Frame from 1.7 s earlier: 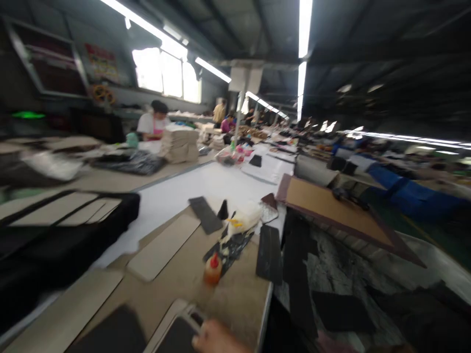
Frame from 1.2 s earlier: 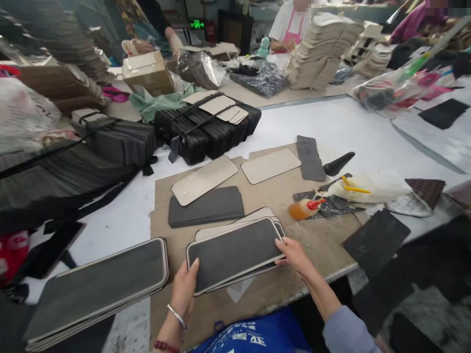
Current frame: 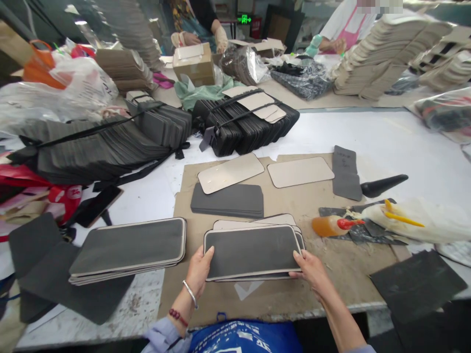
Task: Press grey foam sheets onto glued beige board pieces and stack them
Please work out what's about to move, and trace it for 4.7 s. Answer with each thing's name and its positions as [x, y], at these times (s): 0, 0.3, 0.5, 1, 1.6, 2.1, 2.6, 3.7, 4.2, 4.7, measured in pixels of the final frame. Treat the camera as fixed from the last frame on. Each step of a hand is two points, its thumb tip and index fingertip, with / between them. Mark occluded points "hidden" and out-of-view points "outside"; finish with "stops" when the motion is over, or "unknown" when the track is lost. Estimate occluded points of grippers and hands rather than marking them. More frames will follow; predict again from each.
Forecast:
grey foam-covered beige board: [252, 252] [258, 254] [241, 249] [181, 243] [152, 250] [138, 248] [126, 249] stops
grey foam-covered beige board: hidden hidden [246, 249] [246, 249] [246, 249] [246, 249] [246, 249] [263, 259] [202, 256] [133, 253]
left hand: [218, 245]/[218, 242] [208, 245]/[211, 241] [177, 250]/[185, 243] [94, 263]/[107, 258] [81, 257]/[86, 257] [69, 249]/[63, 248] [193, 267]/[193, 255] [212, 255]/[210, 261] unknown

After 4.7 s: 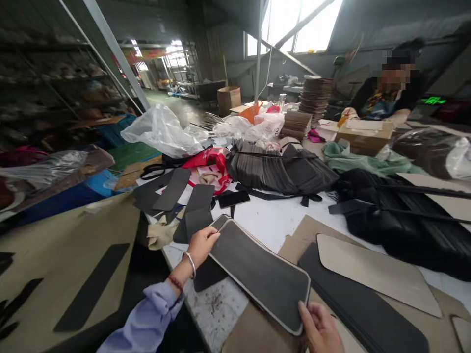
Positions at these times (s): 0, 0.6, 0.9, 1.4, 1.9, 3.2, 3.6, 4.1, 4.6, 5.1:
grey foam-covered beige board: [258, 273] [247, 258] [243, 255] stops
beige board piece: [374, 273] [374, 273] [374, 273] [374, 273] [374, 273] [373, 264] outside outside stops
grey foam sheet: [361, 312] [361, 312] [361, 312] [361, 312] [361, 312] [361, 312] [361, 312] [361, 312] [357, 303] [361, 299]
left hand: [220, 234]/[218, 240] [217, 226]/[217, 219] [237, 236]/[235, 221] [234, 233]/[233, 220] [305, 334]/[309, 309] [336, 247]/[334, 242] [360, 304]/[339, 287] outside/[316, 348] [356, 319]/[361, 305] [358, 314]/[362, 311]
right hand: [301, 303]/[300, 311] [281, 279]/[292, 275] [255, 270]/[262, 251] [260, 273]/[268, 250] outside [434, 310]/[437, 314] outside outside outside outside

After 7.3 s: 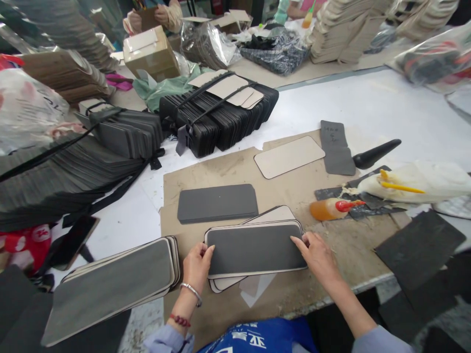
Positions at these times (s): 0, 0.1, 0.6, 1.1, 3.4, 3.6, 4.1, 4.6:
left hand: [212, 246]/[209, 257] [212, 246]/[209, 257] [212, 247]/[209, 257] [210, 247]/[206, 257] [233, 242]/[232, 226] [225, 243]/[223, 227] [204, 263]/[196, 248] [201, 264]/[199, 250]
right hand: [295, 237]/[304, 247] [295, 236]/[305, 247] [295, 237]/[304, 247] [291, 237]/[303, 247] [271, 235]/[275, 216] [269, 232]/[272, 215] [315, 257]/[310, 257] [307, 259]/[303, 254]

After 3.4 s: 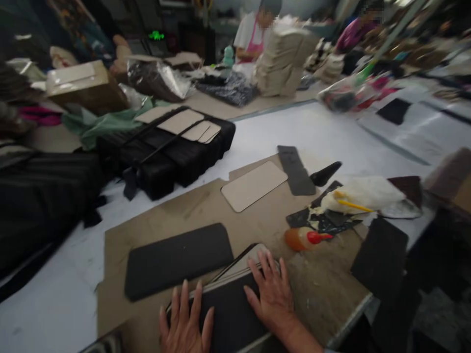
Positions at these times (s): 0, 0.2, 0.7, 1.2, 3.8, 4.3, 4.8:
beige board piece: [224, 314] [224, 314] [233, 321] [231, 319] outside stops
grey foam sheet: [224, 316] [224, 316] [233, 320] [231, 317] outside stops
beige board piece: [255, 185] [255, 185] [255, 185] [255, 185] [255, 185] [250, 209] [242, 256]
left hand: [203, 318]/[200, 291] [193, 322]/[189, 296] outside/[147, 352] outside unknown
right hand: [250, 290]/[250, 263] [247, 287]/[247, 262] [300, 310]/[296, 307] [293, 316]/[288, 305] [232, 241]/[232, 243] unknown

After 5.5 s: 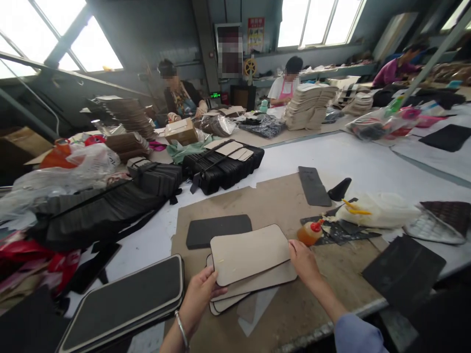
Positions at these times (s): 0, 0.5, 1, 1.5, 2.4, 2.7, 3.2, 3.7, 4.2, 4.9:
beige board piece: [250, 254] [247, 261] [248, 262] [239, 255] stops
grey foam sheet: [217, 230] [217, 230] [214, 228] [204, 225] [241, 279] [240, 260] [241, 256] [240, 255] [242, 260] [241, 261]
left hand: [223, 270]/[226, 267] [206, 288]/[209, 290] [203, 292]/[209, 294] [210, 256]/[208, 254] [199, 287]/[200, 290] [204, 274]/[198, 290] [208, 273]/[205, 287] stops
right hand: [291, 245]/[286, 244] [284, 246]/[285, 250] [236, 237]/[232, 231] [233, 219]/[231, 219] [280, 271]/[290, 282] [277, 249]/[284, 257] [276, 247]/[283, 253] [274, 244]/[281, 251] [277, 244]/[281, 250] [278, 246]/[282, 251]

